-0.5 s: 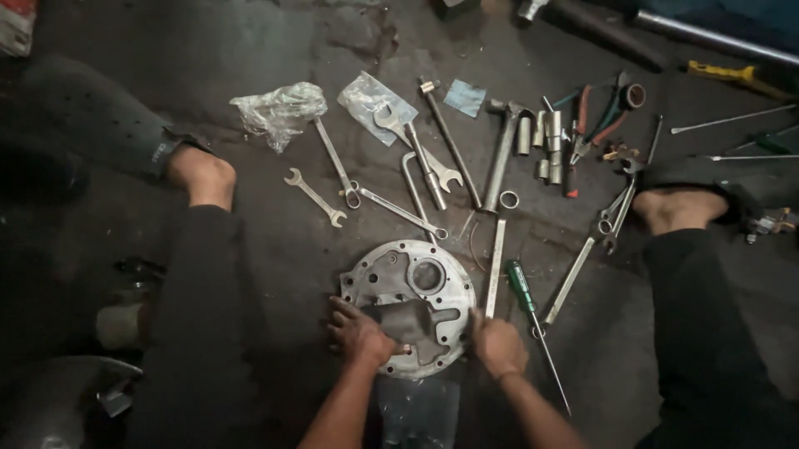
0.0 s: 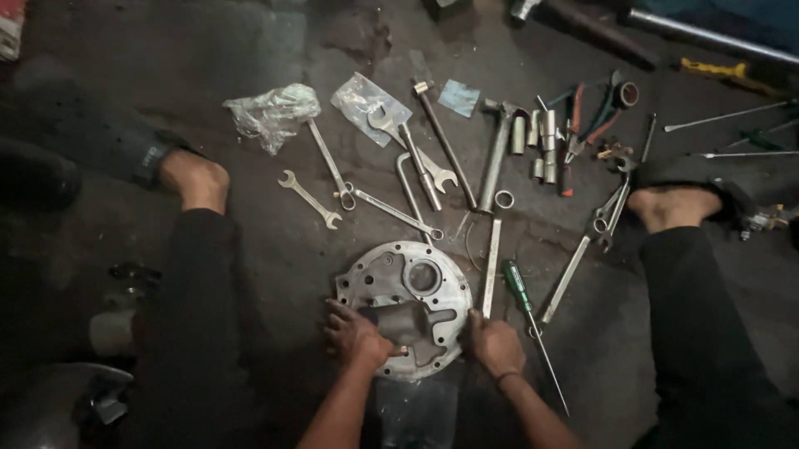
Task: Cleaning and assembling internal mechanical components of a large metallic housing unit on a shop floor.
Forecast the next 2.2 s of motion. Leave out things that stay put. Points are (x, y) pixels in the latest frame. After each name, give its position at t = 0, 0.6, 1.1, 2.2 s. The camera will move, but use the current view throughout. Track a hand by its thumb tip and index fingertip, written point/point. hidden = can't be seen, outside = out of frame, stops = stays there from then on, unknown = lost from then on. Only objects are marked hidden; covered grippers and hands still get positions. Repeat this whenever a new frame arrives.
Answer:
small scraper blade: (472, 313) (470, 298) (471, 297) (465, 288)
right hand: (475, 310)/(479, 325) (473, 301)/(481, 319) (474, 298)/(480, 312) (469, 285)/(480, 302)

